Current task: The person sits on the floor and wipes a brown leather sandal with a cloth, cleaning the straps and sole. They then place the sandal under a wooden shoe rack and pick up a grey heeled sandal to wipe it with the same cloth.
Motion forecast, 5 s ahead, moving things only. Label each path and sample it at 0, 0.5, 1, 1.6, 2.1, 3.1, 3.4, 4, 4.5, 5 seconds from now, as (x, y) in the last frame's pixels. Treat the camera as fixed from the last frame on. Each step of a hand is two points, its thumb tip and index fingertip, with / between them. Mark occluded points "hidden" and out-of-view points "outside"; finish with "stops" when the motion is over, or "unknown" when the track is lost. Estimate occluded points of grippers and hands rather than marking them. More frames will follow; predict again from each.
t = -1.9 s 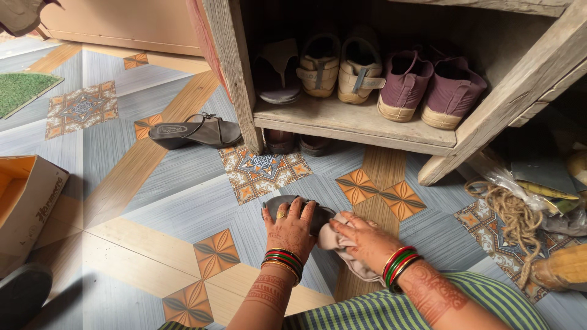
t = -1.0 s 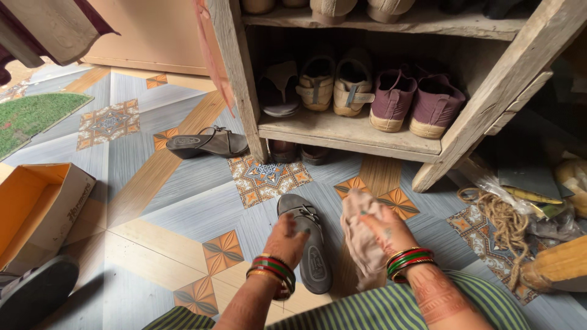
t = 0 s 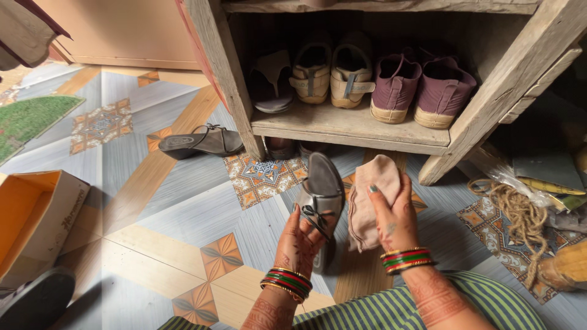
grey heeled sandal: (323, 207) (307, 214) (324, 226) (316, 210) (312, 211) (299, 243) (296, 240) (305, 247) (298, 246) (300, 236)
pale pink cloth: (371, 200) (306, 220) (345, 213) (339, 235) (329, 249) (343, 238) (347, 253) (295, 215) (274, 230) (275, 223)
left hand: (295, 207)/(313, 205) (263, 201)/(290, 204) (288, 202)/(307, 206) (275, 195)/(300, 197) (278, 199)/(300, 207) (297, 259)/(296, 232) (295, 259)/(295, 225) (286, 226)/(283, 200) (279, 245)/(278, 215) (276, 246)/(267, 211)
right hand: (370, 191)/(387, 172) (321, 250)/(309, 211) (346, 209)/(347, 180) (341, 217)/(343, 200) (334, 235)/(330, 212) (338, 246)/(330, 221) (353, 239)/(349, 230) (341, 220)/(338, 211) (314, 247)/(332, 214) (317, 245)/(332, 213)

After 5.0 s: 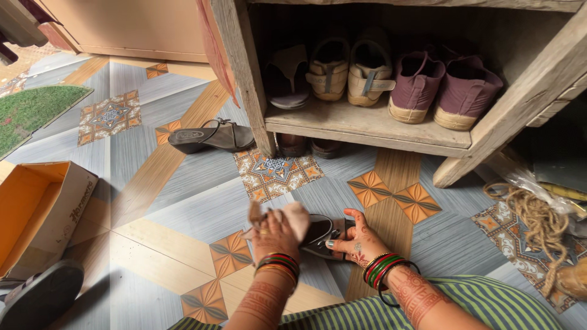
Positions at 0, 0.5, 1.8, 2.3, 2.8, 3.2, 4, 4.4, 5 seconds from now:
grey heeled sandal: (314, 236) (316, 226) (319, 224) (324, 225) (322, 225) (325, 224) (326, 225) (322, 225) (324, 220)
pale pink cloth: (288, 221) (267, 208) (288, 200) (300, 206) (302, 218) (306, 193) (310, 217) (295, 219) (317, 218)
left hand: (288, 245)/(280, 209) (265, 224)/(256, 203) (293, 237)/(307, 210) (297, 242)/(312, 218) (302, 232)/(303, 203) (303, 213)/(294, 185) (310, 249)/(317, 218) (289, 241)/(299, 215) (299, 237)/(316, 225)
right hand: (330, 245)/(345, 213) (335, 239)/(350, 210) (338, 237)/(352, 211) (339, 237)/(352, 211) (338, 238)/(351, 210) (338, 237)/(350, 210) stops

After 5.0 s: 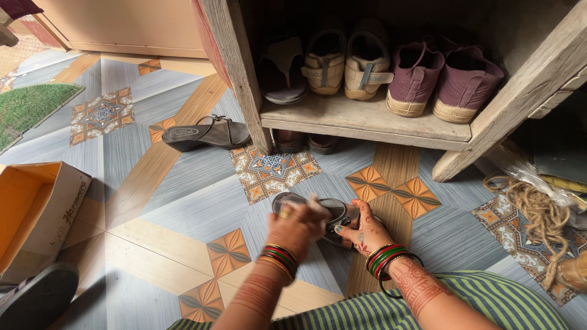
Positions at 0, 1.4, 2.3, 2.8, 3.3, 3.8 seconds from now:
pale pink cloth: (314, 215) (312, 213) (310, 200) (281, 215) (286, 194) (284, 213)
left hand: (296, 234)/(314, 222) (301, 242)/(322, 224) (308, 231)/(321, 213) (282, 228)/(277, 214) (291, 232)/(301, 201) (285, 217)/(269, 191)

